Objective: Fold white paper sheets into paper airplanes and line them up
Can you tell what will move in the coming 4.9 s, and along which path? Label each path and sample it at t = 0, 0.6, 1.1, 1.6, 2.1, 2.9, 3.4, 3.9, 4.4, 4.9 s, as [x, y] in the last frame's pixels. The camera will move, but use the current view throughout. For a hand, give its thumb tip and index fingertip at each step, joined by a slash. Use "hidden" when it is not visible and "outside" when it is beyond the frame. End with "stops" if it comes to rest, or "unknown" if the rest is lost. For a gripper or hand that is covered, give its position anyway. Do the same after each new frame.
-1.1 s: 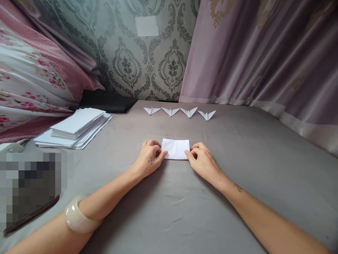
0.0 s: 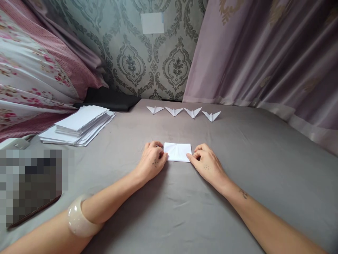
left hand: [167, 154]/[164, 160] [166, 155]/[163, 160] [166, 164]/[174, 167] [160, 173]/[164, 176] [157, 170]/[159, 176] [165, 153]/[166, 153] [167, 157]/[165, 152] [170, 157]/[173, 143] [156, 158]/[171, 158] [152, 155]/[165, 151]
right hand: [189, 155]/[195, 164] [190, 155]/[195, 162] [188, 159]/[180, 160] [172, 171]/[170, 158] [182, 170]/[186, 166] [197, 158]/[189, 152] [191, 153]/[190, 161] [189, 162]/[184, 155] [201, 158]/[190, 150] [204, 156]/[191, 151]

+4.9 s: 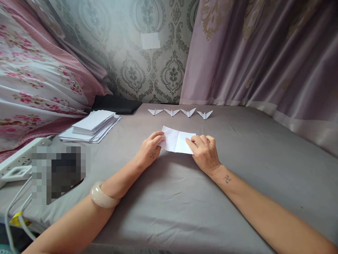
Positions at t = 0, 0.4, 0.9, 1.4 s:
left hand: [155, 145]/[166, 142] [160, 149]/[171, 146] [172, 151]/[174, 154] [172, 152]/[176, 154]
right hand: [196, 143]/[186, 141] [192, 153]/[189, 154] [187, 154]/[181, 151] [187, 155]/[178, 151]

